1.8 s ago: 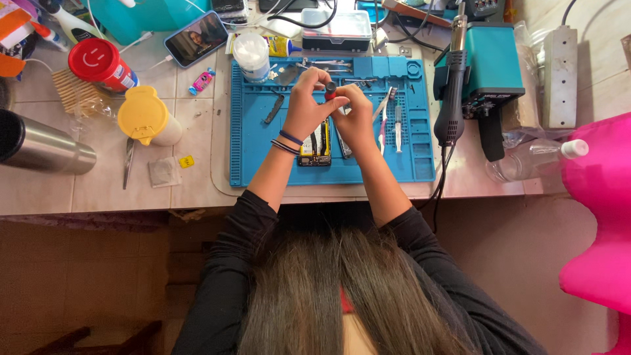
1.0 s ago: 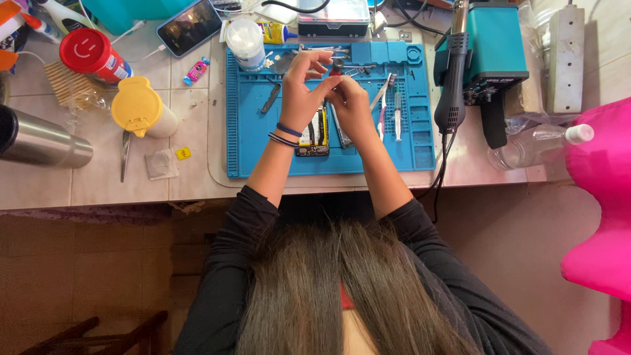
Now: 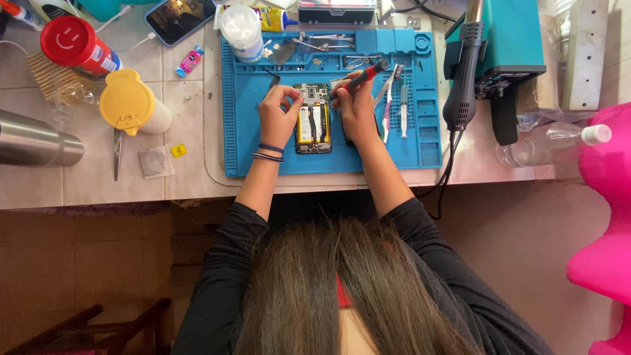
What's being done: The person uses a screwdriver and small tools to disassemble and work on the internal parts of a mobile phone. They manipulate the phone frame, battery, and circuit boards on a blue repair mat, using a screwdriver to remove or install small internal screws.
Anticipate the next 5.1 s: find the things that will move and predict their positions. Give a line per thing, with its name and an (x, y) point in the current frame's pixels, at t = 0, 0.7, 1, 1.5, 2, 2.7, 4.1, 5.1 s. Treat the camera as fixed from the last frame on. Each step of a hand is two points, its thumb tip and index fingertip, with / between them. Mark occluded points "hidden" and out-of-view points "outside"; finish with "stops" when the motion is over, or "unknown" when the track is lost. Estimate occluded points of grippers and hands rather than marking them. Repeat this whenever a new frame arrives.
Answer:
red and black precision screwdriver: (358, 80) (360, 79) (361, 80) (361, 80) (359, 79) (361, 80) (458, 116) (356, 89)
right hand: (342, 89)/(348, 77) (342, 88)/(349, 77) (343, 88)/(349, 77) (343, 89)/(349, 76) (342, 89)/(348, 76) (344, 88)/(351, 77) (442, 116)/(455, 108) (347, 95)/(343, 89)

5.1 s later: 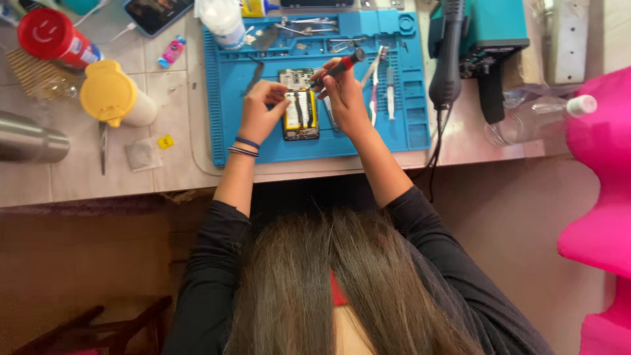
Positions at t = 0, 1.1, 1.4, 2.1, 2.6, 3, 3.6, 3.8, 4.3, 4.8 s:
red and black precision screwdriver: (336, 70) (321, 64) (323, 64) (304, 54) (298, 51) (299, 49) (304, 51) (307, 51) (300, 52) (305, 51)
left hand: (287, 100)/(285, 89) (295, 108)/(290, 94) (295, 107)/(290, 94) (284, 63)/(285, 50) (310, 50)/(307, 34) (303, 45)/(304, 13) (320, 53)/(310, 34) (309, 47)/(313, 25) (317, 54)/(295, 44) (313, 53)/(302, 45)
right hand: (327, 77)/(324, 72) (314, 70)/(311, 65) (316, 70)/(314, 63) (300, 66)/(298, 63) (297, 73)/(295, 55) (299, 60)/(293, 56) (296, 58)/(303, 52) (300, 59)/(300, 58) (298, 67)/(302, 35) (304, 57)/(302, 47)

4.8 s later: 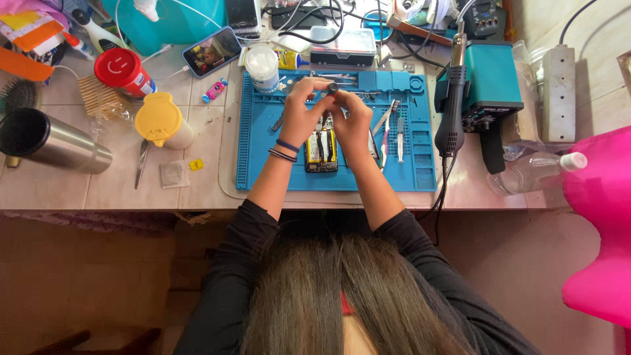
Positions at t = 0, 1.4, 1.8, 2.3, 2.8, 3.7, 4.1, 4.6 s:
right hand: (330, 100)/(329, 92) (326, 106)/(326, 108) (329, 108)/(330, 98) (329, 107)/(330, 97) (323, 110)/(323, 107) (326, 108)/(332, 92) (319, 112)/(321, 93) (321, 111)/(325, 100)

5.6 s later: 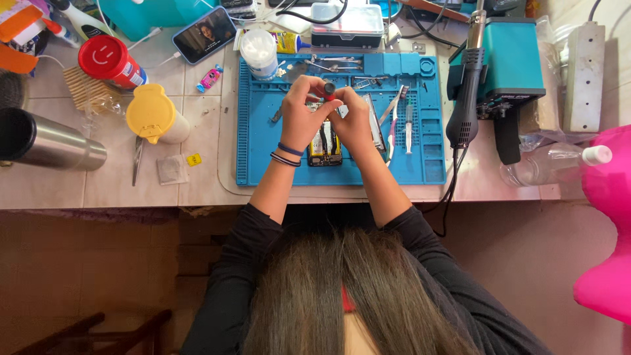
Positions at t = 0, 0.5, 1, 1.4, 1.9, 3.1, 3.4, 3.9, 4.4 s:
red and black precision screwdriver: (329, 96) (330, 95) (332, 93) (334, 98) (339, 86) (333, 88) (337, 93) (342, 88) (339, 86)
left hand: (342, 101)/(327, 88) (342, 98)/(331, 85) (337, 94)/(337, 81) (333, 95)/(335, 82) (340, 88)/(344, 75) (344, 96)/(342, 80) (350, 100)/(356, 77) (337, 96)/(342, 79) (334, 92)/(339, 82)
right hand: (324, 103)/(328, 97) (325, 104)/(331, 96) (329, 103)/(329, 98) (334, 107)/(335, 103) (337, 101)/(339, 96) (328, 100)/(325, 92) (326, 109)/(329, 102) (335, 101)/(333, 97) (332, 100)/(332, 96)

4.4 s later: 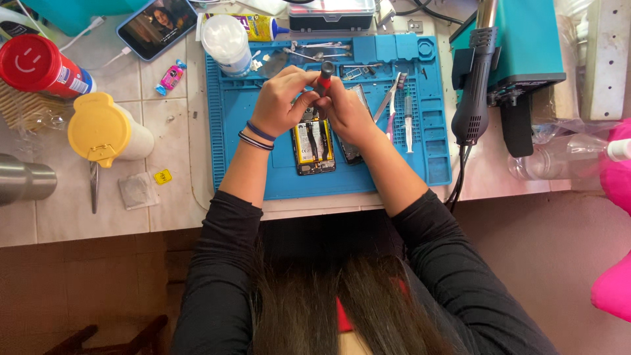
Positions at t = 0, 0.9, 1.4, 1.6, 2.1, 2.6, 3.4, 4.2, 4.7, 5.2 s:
left hand: (319, 90)/(324, 76) (318, 93)/(322, 73) (327, 97)/(323, 69) (323, 105)/(318, 78) (323, 105)/(316, 75) (326, 99)/(317, 76) (319, 90)/(329, 65) (329, 99)/(324, 76) stops

